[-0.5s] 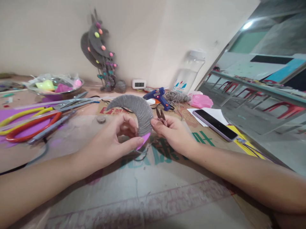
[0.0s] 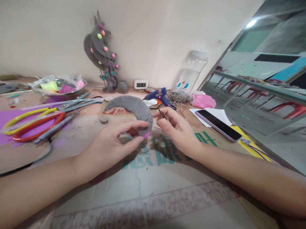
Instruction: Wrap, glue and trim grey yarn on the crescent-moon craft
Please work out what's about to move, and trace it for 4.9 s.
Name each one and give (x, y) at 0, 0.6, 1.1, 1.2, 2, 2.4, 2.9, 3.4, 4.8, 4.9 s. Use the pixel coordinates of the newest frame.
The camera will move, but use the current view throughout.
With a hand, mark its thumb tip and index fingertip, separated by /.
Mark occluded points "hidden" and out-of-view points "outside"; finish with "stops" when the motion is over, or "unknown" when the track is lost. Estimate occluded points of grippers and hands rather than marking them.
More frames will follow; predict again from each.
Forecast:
small dark thread snips: (163, 115) (154, 131) stops
right hand: (159, 119)/(156, 118) (155, 136)/(153, 129) (155, 135)/(152, 130) (155, 135)/(152, 130) (154, 136)/(153, 131) (153, 137)/(152, 132) (154, 135)/(153, 132) stops

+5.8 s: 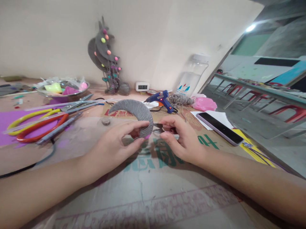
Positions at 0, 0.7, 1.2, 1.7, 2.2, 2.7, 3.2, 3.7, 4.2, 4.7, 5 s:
grey yarn-wrapped crescent moon with purple tip: (141, 111) (145, 114) (148, 110) (150, 107) (148, 110) (146, 110) (147, 110) (145, 110) stops
small dark thread snips: (162, 128) (165, 129) (167, 125) (170, 120) (166, 124) (165, 127) (168, 119) (159, 132) stops
left hand: (144, 139)/(149, 125) (148, 139)/(137, 143) (138, 127)/(137, 136) (145, 135)/(143, 138) (143, 135)/(140, 146) (142, 136)/(137, 147) (145, 137)/(144, 128) (143, 136)/(144, 125) (143, 137)/(144, 127) (145, 138)/(147, 128) (145, 139)/(147, 129)
right hand: (159, 135)/(158, 124) (152, 130)/(161, 138) (156, 125)/(164, 134) (158, 121)/(165, 131) (154, 127)/(158, 133) (153, 129)/(161, 137) (164, 126)/(161, 117) (160, 136)/(156, 129) (158, 136)/(157, 130) (158, 137)/(157, 132) (159, 137)/(157, 133)

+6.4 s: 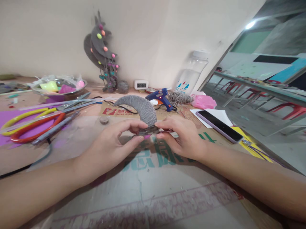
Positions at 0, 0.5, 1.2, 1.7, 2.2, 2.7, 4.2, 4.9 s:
grey yarn-wrapped crescent moon with purple tip: (145, 108) (148, 105) (143, 110) (144, 109) (141, 113) (140, 114) (138, 115) (136, 116)
small dark thread snips: (159, 130) (165, 128) (165, 131) (165, 126) (163, 123) (160, 128) (161, 133) (160, 132)
left hand: (143, 138)/(145, 128) (142, 137)/(140, 123) (144, 139)/(140, 147) (145, 140)/(137, 150) (143, 130)/(136, 144) (138, 126)/(132, 142) (144, 134)/(134, 144) (144, 133)/(143, 142)
right hand: (158, 137)/(156, 128) (155, 130)/(155, 133) (151, 131)/(155, 136) (154, 127)/(159, 134) (153, 126)/(154, 132) (150, 132)/(151, 136) (150, 136)/(150, 141) (150, 133)/(150, 139)

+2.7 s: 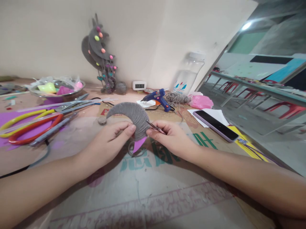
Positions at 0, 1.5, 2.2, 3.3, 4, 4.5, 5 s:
grey yarn-wrapped crescent moon with purple tip: (137, 114) (135, 116) (133, 116) (130, 111) stops
left hand: (135, 126)/(129, 142) (141, 134)/(131, 144) (141, 134)/(140, 142) (138, 127)/(130, 138) (139, 127)/(130, 139) (138, 128)/(127, 139) (137, 128)/(126, 139)
right hand: (147, 132)/(148, 136) (146, 136)/(147, 141) (147, 133)/(147, 139) (154, 133)/(149, 126) (153, 133)/(148, 125) (153, 133)/(149, 126) (152, 135)/(148, 125)

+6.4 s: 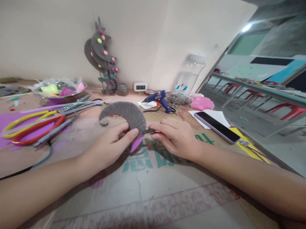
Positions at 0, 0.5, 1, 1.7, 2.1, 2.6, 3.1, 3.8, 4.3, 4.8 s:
grey yarn-wrapped crescent moon with purple tip: (132, 114) (133, 114) (132, 114) (133, 114) (133, 114) (132, 114) (134, 115) (136, 118) (139, 119) (140, 115)
small dark thread snips: (152, 131) (152, 131) (151, 132) (151, 132) (151, 131) (152, 133) (153, 131) (157, 130) stops
left hand: (138, 129)/(124, 141) (139, 130)/(125, 141) (138, 130)/(124, 142) (138, 132)/(126, 143) (139, 131)/(126, 143) (139, 131)/(123, 143) (140, 133)/(126, 145) (144, 138)/(129, 148) (143, 139)/(130, 150) (142, 137)/(136, 146)
right hand: (154, 135)/(150, 128) (153, 135)/(149, 130) (154, 136)/(149, 129) (154, 136)/(150, 129) (154, 136)/(149, 128) (154, 136)/(149, 129) (155, 134)/(149, 128) (146, 135)/(150, 141) (147, 132)/(151, 137) (147, 134)/(149, 136)

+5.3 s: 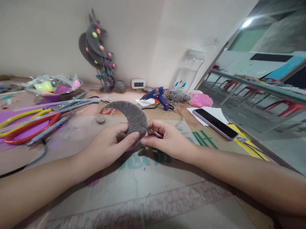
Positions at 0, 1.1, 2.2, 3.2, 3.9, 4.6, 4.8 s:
grey yarn-wrapped crescent moon with purple tip: (135, 114) (134, 115) (129, 112) stops
small dark thread snips: (154, 132) (150, 122) (149, 126) (148, 126) (150, 124) (148, 127) (148, 128)
left hand: (140, 134)/(137, 142) (139, 131)/(137, 139) (134, 126)/(127, 138) (134, 125)/(128, 138) unknown
right hand: (142, 140)/(141, 134) (150, 125)/(145, 129) (152, 129)/(148, 123) stops

